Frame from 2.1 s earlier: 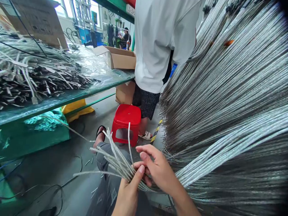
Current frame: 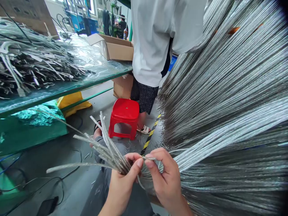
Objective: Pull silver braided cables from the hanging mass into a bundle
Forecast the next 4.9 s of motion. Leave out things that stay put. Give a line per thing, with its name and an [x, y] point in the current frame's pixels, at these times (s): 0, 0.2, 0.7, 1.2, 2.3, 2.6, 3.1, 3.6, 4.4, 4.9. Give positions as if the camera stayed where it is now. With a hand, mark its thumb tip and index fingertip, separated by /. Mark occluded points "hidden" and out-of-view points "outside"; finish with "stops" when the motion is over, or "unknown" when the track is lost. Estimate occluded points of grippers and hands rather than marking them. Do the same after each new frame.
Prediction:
bundle of silver braided cables: [123, 167] [124, 167] [124, 168] [125, 170] [125, 166] [125, 164] [124, 165] [125, 165] [130, 164] [130, 164]
left hand: [140, 159]/[141, 161] [142, 162]/[143, 163] [143, 161]/[142, 158] [143, 162]/[142, 162] [142, 161]/[143, 161] [141, 160]/[143, 161] [141, 159]/[141, 160] [142, 159]/[143, 163] [147, 158]/[146, 172] [147, 158]/[145, 174]
right hand: [147, 160]/[146, 162] [149, 151]/[148, 159] [149, 150]/[150, 158] [146, 158]/[150, 166] [144, 148]/[142, 158] [147, 147]/[144, 153] [146, 153]/[143, 157] [144, 153]/[141, 156] [150, 140]/[146, 147] [151, 137]/[148, 142]

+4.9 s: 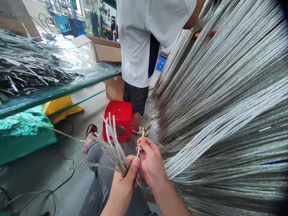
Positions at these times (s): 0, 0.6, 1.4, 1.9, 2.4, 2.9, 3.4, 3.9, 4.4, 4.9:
bundle of silver braided cables: [122, 166] [123, 169] [127, 168] [123, 166] [128, 168] [130, 167] [126, 169] [118, 177] [112, 166] [115, 166]
left hand: [139, 159]/[138, 174] [140, 162]/[140, 176] [142, 160]/[141, 176] [138, 157]/[137, 173] [143, 161]/[142, 177] [143, 159]/[143, 173] [142, 163]/[142, 177] [132, 165]/[138, 173] [122, 154]/[129, 149] [115, 151]/[122, 145]
right hand: [142, 137]/[140, 142] [142, 140]/[138, 140] [144, 133]/[144, 134] [141, 140]/[140, 136] [146, 134]/[144, 136] [146, 127]/[147, 130] [148, 123]/[148, 126] [165, 122]/[170, 117] [134, 164]/[130, 163] [133, 161]/[129, 160]

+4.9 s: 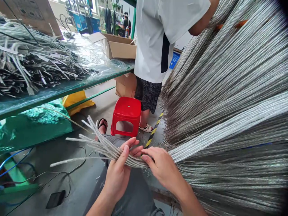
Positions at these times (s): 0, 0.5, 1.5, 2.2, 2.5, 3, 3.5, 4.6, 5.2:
bundle of silver braided cables: [126, 158] [124, 157] [128, 162] [128, 163] [128, 165] [126, 158] [129, 162] [129, 161] [128, 160]
left hand: [127, 144]/[133, 139] [136, 146]/[137, 139] [143, 154]/[143, 157] [145, 156]/[145, 159] [146, 158]/[146, 160] [142, 151]/[141, 151] [146, 156]/[146, 159] [146, 155]/[147, 157] [145, 153]/[145, 155]
right hand: [143, 156]/[139, 155] [147, 152]/[145, 160] [148, 148]/[146, 146] [152, 150]/[151, 151] [148, 144]/[146, 148] [147, 157]/[140, 153] [145, 145]/[144, 146] [151, 152]/[150, 151] [151, 147]/[149, 146]

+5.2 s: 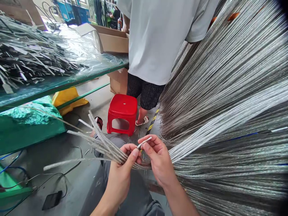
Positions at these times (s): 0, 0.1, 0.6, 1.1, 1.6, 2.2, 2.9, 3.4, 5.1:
bundle of silver braided cables: [121, 157] [120, 157] [123, 161] [125, 160] [126, 158] [133, 152] [131, 159] [131, 162] hidden
left hand: [138, 149]/[139, 151] [137, 148]/[137, 149] [141, 153]/[142, 156] [142, 151]/[144, 154] [144, 151]/[145, 159] [150, 145]/[148, 154] [148, 153]/[151, 150] [149, 157]/[150, 156] unknown
right hand: [144, 143]/[143, 142] [143, 146]/[142, 144] [142, 141]/[141, 142] [142, 143]/[142, 141] [143, 143]/[141, 146] [149, 136]/[148, 135] [149, 138]/[145, 138] [148, 141]/[145, 140] [151, 135]/[145, 141]

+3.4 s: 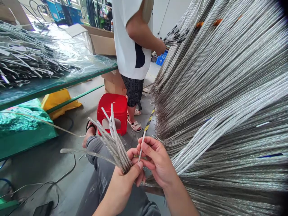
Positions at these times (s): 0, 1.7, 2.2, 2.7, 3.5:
bundle of silver braided cables: [125, 164] hidden hidden [102, 167] [141, 149]
right hand: [142, 142]/[138, 142] [145, 136]/[139, 142] [194, 104]/[183, 110] [135, 151]/[132, 148] [131, 152]/[135, 154]

